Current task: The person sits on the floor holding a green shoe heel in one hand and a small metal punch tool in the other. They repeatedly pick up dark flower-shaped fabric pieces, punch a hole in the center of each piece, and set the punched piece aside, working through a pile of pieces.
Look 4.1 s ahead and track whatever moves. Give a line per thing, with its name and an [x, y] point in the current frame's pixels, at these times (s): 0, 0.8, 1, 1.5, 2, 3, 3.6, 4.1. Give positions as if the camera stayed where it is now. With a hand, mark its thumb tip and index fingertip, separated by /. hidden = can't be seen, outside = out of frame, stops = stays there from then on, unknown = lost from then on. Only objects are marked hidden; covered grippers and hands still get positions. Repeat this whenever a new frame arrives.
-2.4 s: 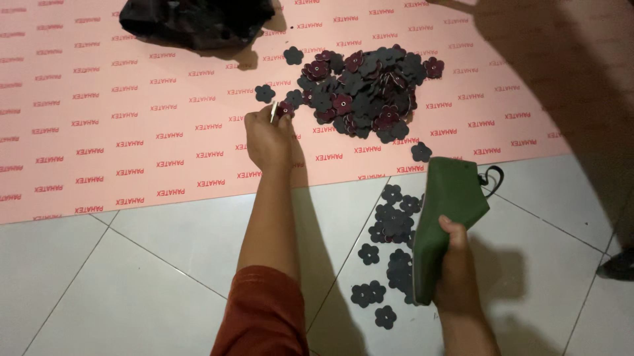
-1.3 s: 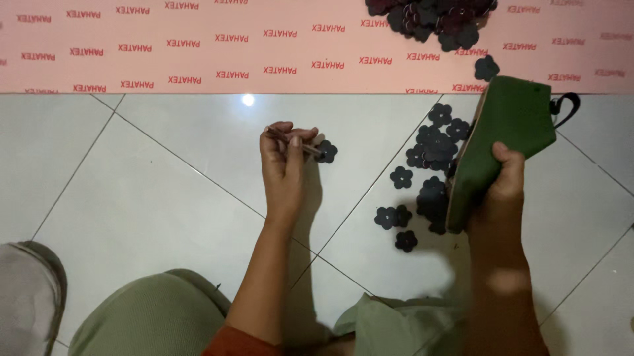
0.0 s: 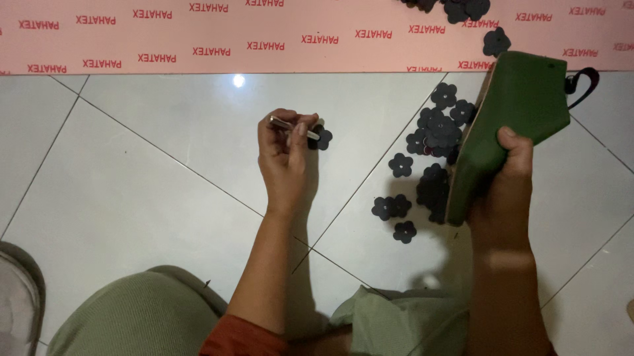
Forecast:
green shoe last: [505, 121] [551, 167] [368, 161] [372, 155] [574, 133] [510, 128] [507, 126] [500, 121]
metal punch tool: [294, 128] [329, 129] [327, 130] [322, 131] [411, 93] outside outside [295, 117]
dark fabric flower: [320, 138] hidden hidden hidden [435, 128] [394, 154] stops
dark fabric flower: hidden hidden hidden hidden hidden hidden outside [322, 123]
left hand: [301, 125]/[295, 115] [332, 135]/[332, 122] [335, 135]/[334, 123] [326, 137]/[327, 122] [417, 100]/[426, 89] outside outside [310, 117]/[300, 125]
right hand: [509, 131]/[485, 118] [426, 204]/[454, 162] [379, 211]/[406, 152] [376, 205]/[396, 154] [580, 143]/[533, 137] [518, 135]/[479, 131] [510, 135]/[476, 128] [506, 129]/[481, 116]

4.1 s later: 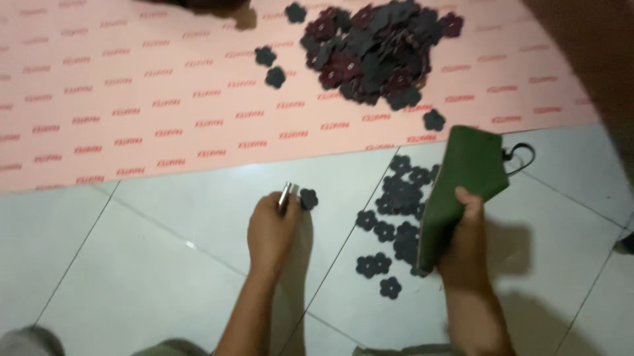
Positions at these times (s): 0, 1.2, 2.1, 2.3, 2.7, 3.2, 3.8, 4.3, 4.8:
green shoe last: [458, 183] [456, 183] [454, 183] [444, 183] [472, 228] [392, 222] [498, 175] [487, 183] [479, 184]
metal punch tool: [284, 196] [279, 206] [293, 210] [305, 213] [318, 207] [321, 205] [342, 195] [338, 79] [324, 83]
dark fabric flower: [308, 199] [309, 215] [311, 216] [314, 216] [328, 217] [345, 217] [368, 218] [367, 206] [367, 206]
left hand: [296, 195]/[290, 201] [292, 205]/[281, 193] [306, 211]/[302, 200] [312, 215]/[314, 202] [320, 210]/[320, 199] [320, 213]/[320, 198] [354, 197]/[357, 191] [360, 82]/[351, 84] [345, 76]/[340, 83]
right hand: [463, 191]/[442, 179] [462, 192]/[439, 185] [458, 189]/[438, 181] [432, 198]/[444, 190] [382, 292]/[400, 240] [342, 284]/[362, 232] [489, 193]/[471, 187] [486, 189]/[460, 185] [478, 188]/[449, 186]

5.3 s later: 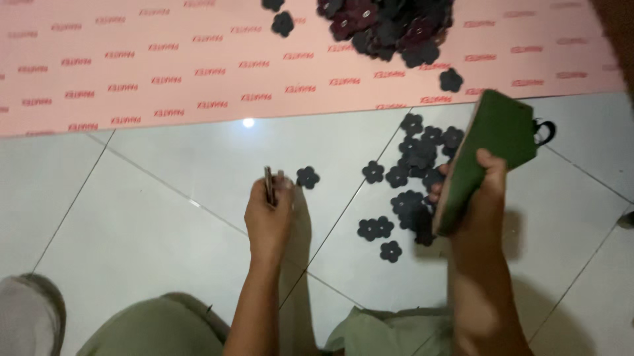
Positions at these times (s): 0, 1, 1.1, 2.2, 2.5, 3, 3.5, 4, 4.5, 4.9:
green shoe last: [482, 148] [481, 148] [480, 148] [451, 141] [352, 193] [340, 197] [524, 147] [489, 153] [488, 150] [475, 146]
metal punch tool: [269, 186] [284, 167] [284, 167] [316, 178] [331, 167] [358, 147] [386, 126] [358, 32] [313, 89] [265, 178]
dark fabric flower: [308, 177] [308, 177] [308, 177] hidden hidden hidden [403, 149] [364, 170] stops
dark fabric flower: hidden hidden hidden hidden hidden hidden hidden [378, 26] [349, 85] [305, 163]
left hand: [284, 185]/[283, 180] [295, 165]/[287, 157] [297, 166]/[289, 156] [322, 180]/[324, 174] [322, 181]/[323, 169] [322, 180]/[324, 168] [394, 136]/[399, 131] [378, 33]/[370, 35] [332, 89]/[329, 96] [281, 175]/[278, 170]
right hand: [486, 152]/[459, 155] [482, 154]/[457, 153] [481, 155]/[458, 153] [418, 209]/[431, 184] [363, 243]/[376, 200] [343, 242]/[359, 185] [505, 162]/[500, 153] [483, 159]/[463, 154] [483, 155]/[458, 160] [469, 151]/[450, 154]

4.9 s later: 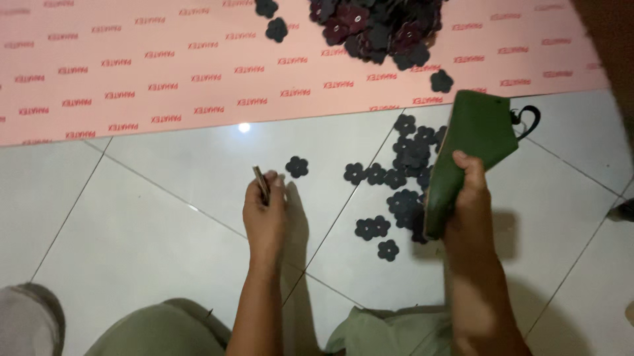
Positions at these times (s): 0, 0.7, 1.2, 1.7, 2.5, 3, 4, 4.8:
green shoe last: [468, 148] [463, 148] [464, 149] [462, 150] [463, 216] [357, 183] [488, 162] [470, 162]
metal punch tool: [262, 185] [271, 155] [272, 154] [274, 154] [308, 157] [314, 156] [350, 64] [303, 99]
left hand: [277, 182]/[275, 176] [282, 155]/[272, 141] [285, 153]/[275, 138] [287, 155]/[278, 139] [311, 164]/[311, 154] [314, 167]/[312, 151] [366, 60]/[365, 67] [322, 100]/[317, 107]
right hand: [461, 154]/[443, 156] [460, 155]/[443, 155] [459, 157]/[443, 157] [459, 157]/[440, 158] [370, 248]/[393, 196] [351, 241]/[361, 192] [520, 160]/[465, 153] [496, 156]/[448, 151]

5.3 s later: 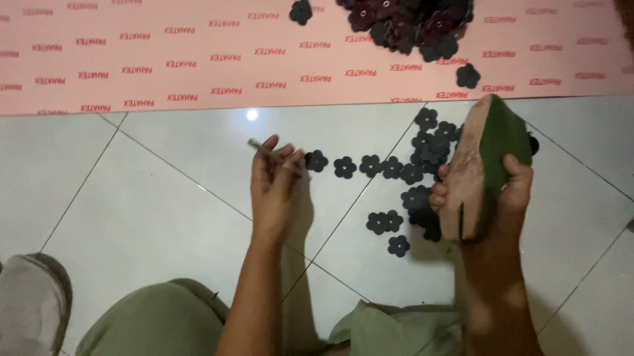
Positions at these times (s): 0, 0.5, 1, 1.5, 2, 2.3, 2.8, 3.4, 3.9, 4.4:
green shoe last: [485, 160] [487, 158] [484, 160] [468, 155] [426, 151] [435, 150] [431, 153] [349, 182] [349, 182] [468, 152]
metal punch tool: [274, 157] [293, 146] [298, 147] [314, 153] [303, 149] [299, 150] [306, 152] hidden hidden [288, 151]
left hand: [288, 162]/[275, 140] [307, 151]/[293, 130] [312, 153]/[300, 133] [322, 162]/[323, 148] [316, 156]/[312, 143] [311, 154]/[304, 141] [317, 158]/[316, 147] [325, 168]/[327, 153] [328, 166]/[330, 155] [304, 161]/[290, 156]
right hand: [513, 156]/[463, 148] [513, 156]/[463, 150] [509, 160]/[462, 153] [475, 162]/[448, 155] [411, 189]/[409, 173] [420, 181]/[415, 172] [414, 185]/[415, 172] [373, 225]/[391, 185] [354, 228]/[379, 176] [469, 160]/[443, 162]

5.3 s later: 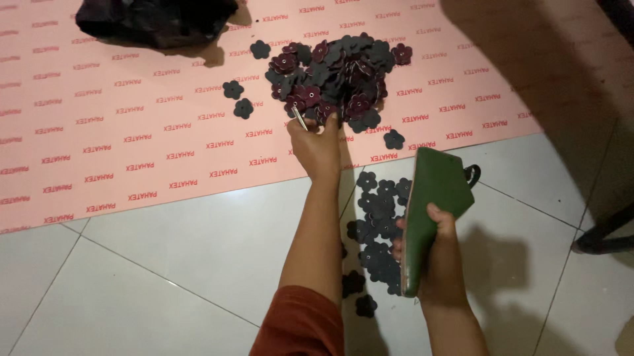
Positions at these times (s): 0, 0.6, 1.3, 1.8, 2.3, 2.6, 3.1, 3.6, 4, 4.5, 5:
green shoe last: [431, 206] [423, 208] [413, 198] [410, 198] [409, 201] [408, 201] [408, 202] [407, 204] [406, 206] [403, 207] [401, 209]
metal punch tool: [300, 119] [305, 117] [211, 258] [213, 252] [295, 258] [291, 266] [256, 252] [251, 229] [260, 214] [265, 250] [267, 249]
maroon fabric flower: [326, 111] [328, 110] [244, 241] [239, 246] [235, 252] stops
dark fabric flower: hidden hidden [262, 242] [263, 242] [290, 249] [291, 255] stops
dark fabric flower: hidden hidden hidden hidden [258, 246] [258, 246] [266, 248] [285, 221] stops
left hand: [334, 115]/[311, 123] [335, 117]/[316, 124] [243, 249]/[226, 254] [236, 243]/[227, 248] [289, 257]/[283, 254] [291, 262]/[282, 260] [262, 252]/[254, 254] [268, 223]/[261, 219] [265, 212]/[259, 200] [272, 247]/[265, 238] [278, 247]/[270, 241]
right hand: [434, 207]/[412, 210] [425, 209]/[404, 211] [416, 202]/[400, 206] [413, 204]/[399, 207] [411, 205]/[395, 209] [412, 205]/[395, 210] [410, 206]/[393, 209] [410, 207]/[392, 210] [408, 209]/[391, 211] [406, 211]/[389, 211] [403, 213]/[388, 210]

